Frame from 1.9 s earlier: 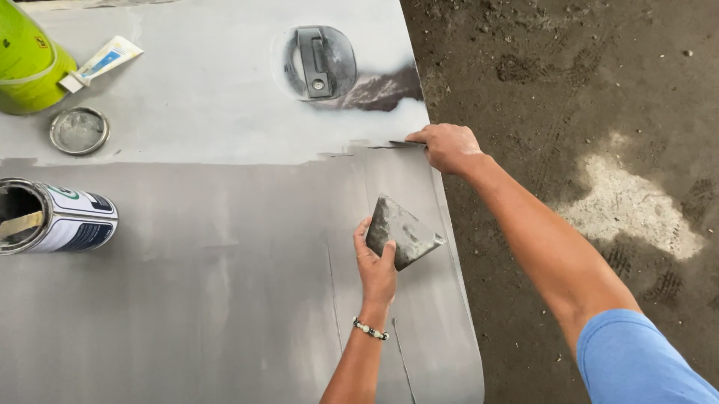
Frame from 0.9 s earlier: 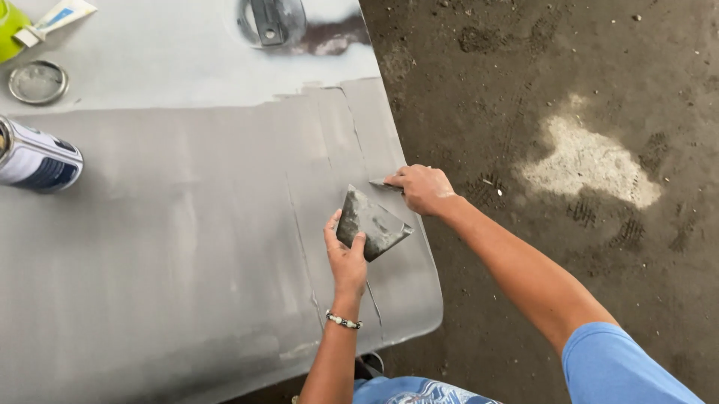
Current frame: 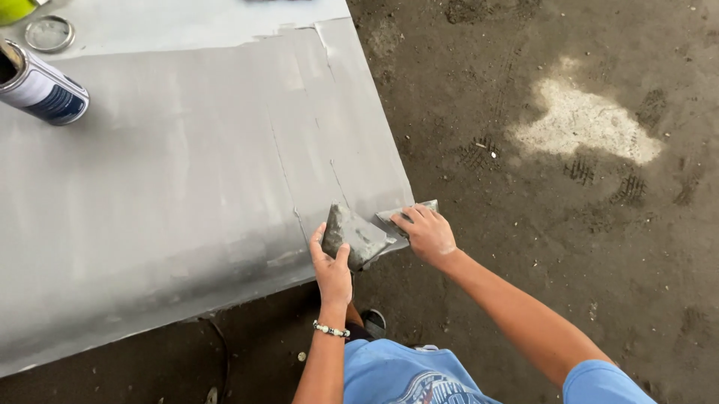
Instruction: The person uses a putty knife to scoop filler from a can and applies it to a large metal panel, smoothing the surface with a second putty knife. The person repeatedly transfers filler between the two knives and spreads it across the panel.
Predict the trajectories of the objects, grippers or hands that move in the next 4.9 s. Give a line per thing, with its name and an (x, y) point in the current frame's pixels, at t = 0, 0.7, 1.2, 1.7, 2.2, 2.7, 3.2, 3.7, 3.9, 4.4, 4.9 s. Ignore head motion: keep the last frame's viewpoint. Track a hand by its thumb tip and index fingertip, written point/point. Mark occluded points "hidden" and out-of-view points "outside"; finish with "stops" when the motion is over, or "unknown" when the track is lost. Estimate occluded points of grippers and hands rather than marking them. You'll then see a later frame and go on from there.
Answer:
filler-smeared metal putty knife: (355, 238) (347, 265) (346, 242) (368, 229) (380, 225) (392, 235) (359, 243) (345, 272) (339, 272) (335, 271) (372, 244)
dark metal putty knife: (404, 215) (414, 239) (418, 223) (431, 245) (441, 262) (449, 257) (462, 259) (438, 265) (424, 279) (379, 303) (446, 255)
left hand: (346, 244)/(326, 222) (337, 276)/(317, 253) (340, 251)/(321, 226) (357, 238)/(340, 208) (373, 237)/(355, 207) (381, 242)/(366, 213) (347, 252)/(335, 223) (333, 282)/(324, 254) (329, 282)/(319, 251) (324, 278)/(314, 247) (358, 248)/(348, 221)
right hand: (412, 230)/(394, 215) (424, 250)/(412, 230) (424, 233)/(418, 210) (436, 254)/(420, 239) (441, 273)/(426, 258) (450, 268)/(439, 247) (466, 267)/(466, 256) (448, 278)/(448, 261) (432, 294)/(433, 276) (385, 316)/(388, 299) (454, 253)/(452, 241)

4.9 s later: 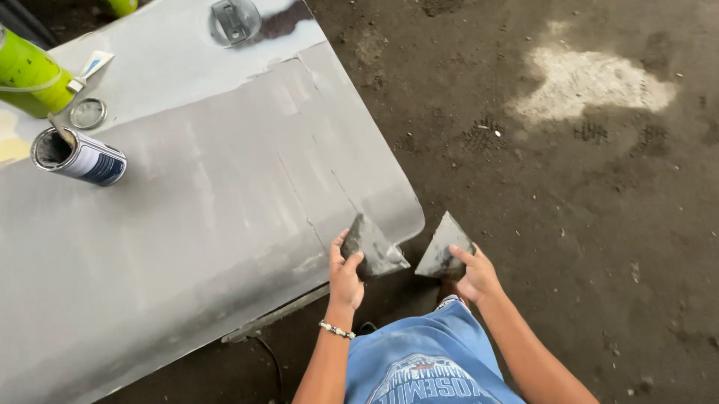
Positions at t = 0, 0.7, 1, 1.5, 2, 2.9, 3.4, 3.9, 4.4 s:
filler-smeared metal putty knife: (372, 248) (392, 192) (389, 177) (366, 141) (347, 167) (316, 248) (348, 255) (346, 192) (315, 163)
dark metal putty knife: (445, 249) (435, 222) (415, 186) (369, 109) (351, 46) (383, 286) (418, 194) (384, 163) (339, 93)
left hand: (359, 253)/(348, 230) (388, 197)/(370, 184) (386, 182)/(366, 172) (362, 146)/(340, 140) (342, 170)/(320, 163) (308, 261)/(287, 243) (335, 263)/(318, 244) (335, 196)/(325, 175) (304, 164)/(288, 153)
right hand: (451, 247)/(451, 235) (434, 213)/(426, 211) (414, 177)/(405, 179) (367, 101)/(363, 106) (350, 38)/(343, 43) (396, 286)/(386, 272) (430, 187)/(414, 186) (381, 144)/(371, 155) (340, 89)/(335, 80)

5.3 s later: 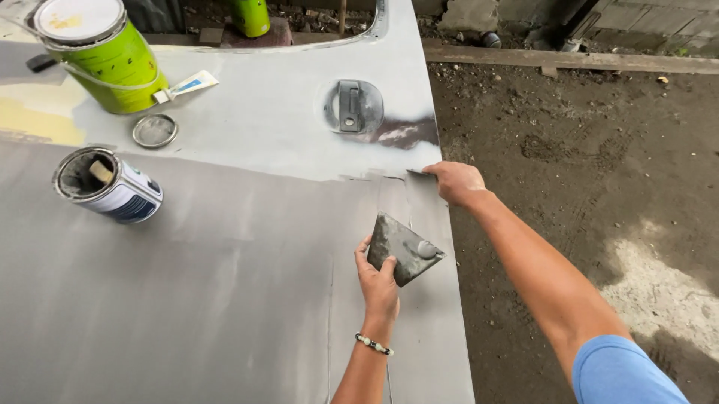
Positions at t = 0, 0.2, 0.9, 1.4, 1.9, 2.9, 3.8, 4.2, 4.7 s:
filler-smeared metal putty knife: (400, 250) (401, 247) (368, 262) (356, 269) (344, 289) (320, 340) outside outside outside
dark metal putty knife: (421, 173) (423, 172) (393, 171) (390, 174) (390, 218) (388, 379) outside outside outside
left hand: (392, 257)/(373, 236) (392, 255)/(374, 234) (359, 270)/(340, 248) (346, 278)/(328, 256) (334, 299)/(316, 275) (311, 350)/(293, 320) outside outside outside
right hand: (444, 177)/(426, 169) (443, 179)/(424, 172) (417, 171)/(398, 164) (415, 178)/(391, 173) (413, 226)/(393, 219) (407, 397)/(386, 377) outside outside outside

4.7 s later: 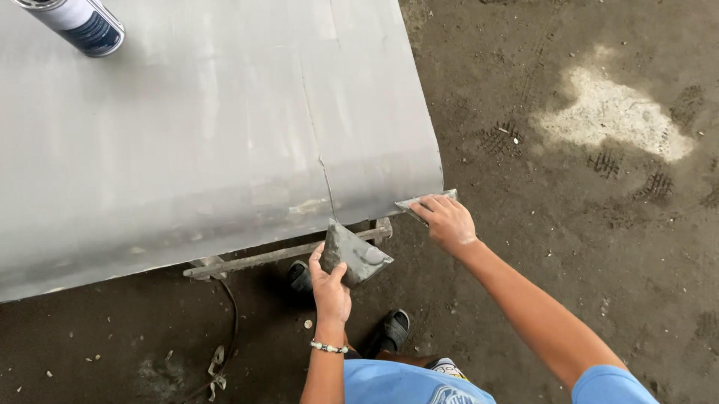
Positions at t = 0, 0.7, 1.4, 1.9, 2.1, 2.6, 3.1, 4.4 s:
filler-smeared metal putty knife: (353, 255) (364, 254) (366, 254) (371, 240) (358, 220) (291, 121) (257, 48) (290, 130)
dark metal putty knife: (425, 203) (430, 223) (421, 223) (439, 222) (422, 216) (344, 140) outside (350, 110)
left hand: (343, 265)/(326, 244) (355, 264)/(339, 243) (358, 263)/(341, 243) (362, 248)/(344, 226) (351, 228)/(331, 205) (282, 126)/(267, 109) (249, 53)/(236, 38) (280, 135)/(269, 117)
right hand: (433, 219)/(414, 204) (440, 239)/(420, 230) (428, 234)/(412, 224) (445, 227)/(439, 212) (427, 224)/(422, 206) (345, 139)/(345, 134) outside (364, 115)/(350, 108)

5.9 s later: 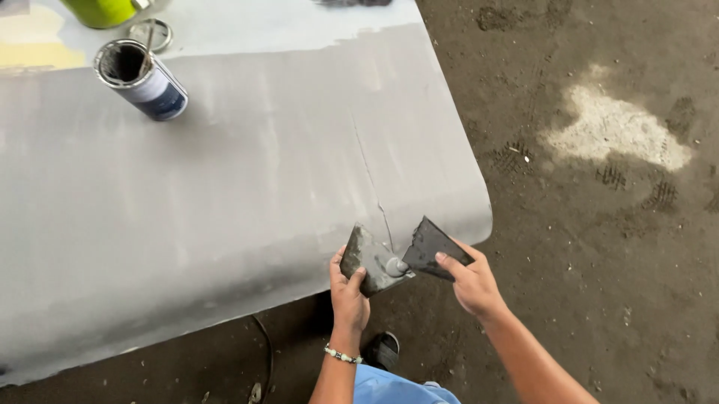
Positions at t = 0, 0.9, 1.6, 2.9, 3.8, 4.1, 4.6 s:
filler-smeared metal putty knife: (371, 263) (314, 154) (331, 207) (368, 325) (339, 325) (341, 324) (349, 322)
dark metal putty knife: (434, 250) (361, 75) (362, 150) (411, 273) (368, 280) (384, 253) (378, 244)
left hand: (363, 267)/(348, 244) (304, 160)/(291, 141) (322, 214)/(306, 195) (358, 332)/(342, 311) (331, 336)/(313, 315) (332, 335)/(315, 315) (340, 330)/(324, 310)
right hand: (438, 256)/(432, 241) (375, 79)/(357, 72) (382, 150)/(365, 149) (425, 287)/(407, 269) (375, 291)/(361, 281) (402, 262)/(380, 254) (393, 246)/(383, 241)

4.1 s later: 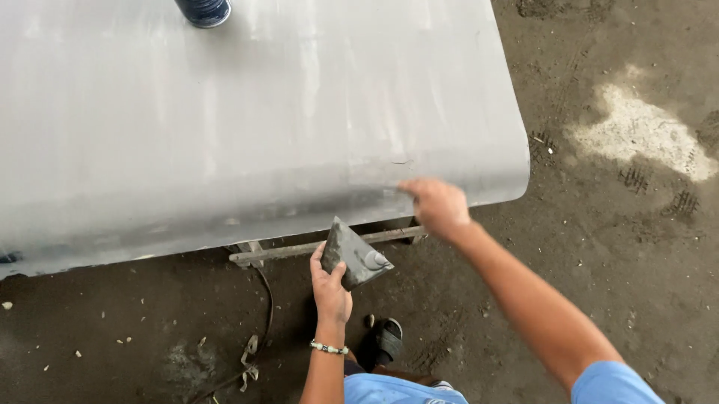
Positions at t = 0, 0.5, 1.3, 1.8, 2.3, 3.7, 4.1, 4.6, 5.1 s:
filler-smeared metal putty knife: (354, 256) (362, 254) (384, 254) (402, 258) (427, 245) (420, 262) (437, 250) (511, 277) (494, 192)
dark metal putty knife: (404, 187) (399, 179) (458, 212) (473, 254) (460, 294) (490, 258) (503, 277) (517, 213) (553, 168)
left hand: (343, 265)/(328, 244) (353, 260)/(338, 239) (373, 263)/(360, 240) (392, 264)/(380, 241) (416, 252)/(402, 228) (410, 267)/(397, 242) (424, 253)/(412, 226) (491, 268)/(502, 236) (480, 190)/(478, 162)
right hand: (422, 197)/(400, 190) (415, 180)/(404, 179) (467, 227)/(447, 216) (483, 259)/(476, 247) (465, 296)/(462, 279) (500, 265)/(492, 250) (518, 285)/(520, 272) (542, 203)/(502, 214) (572, 155)/(564, 154)

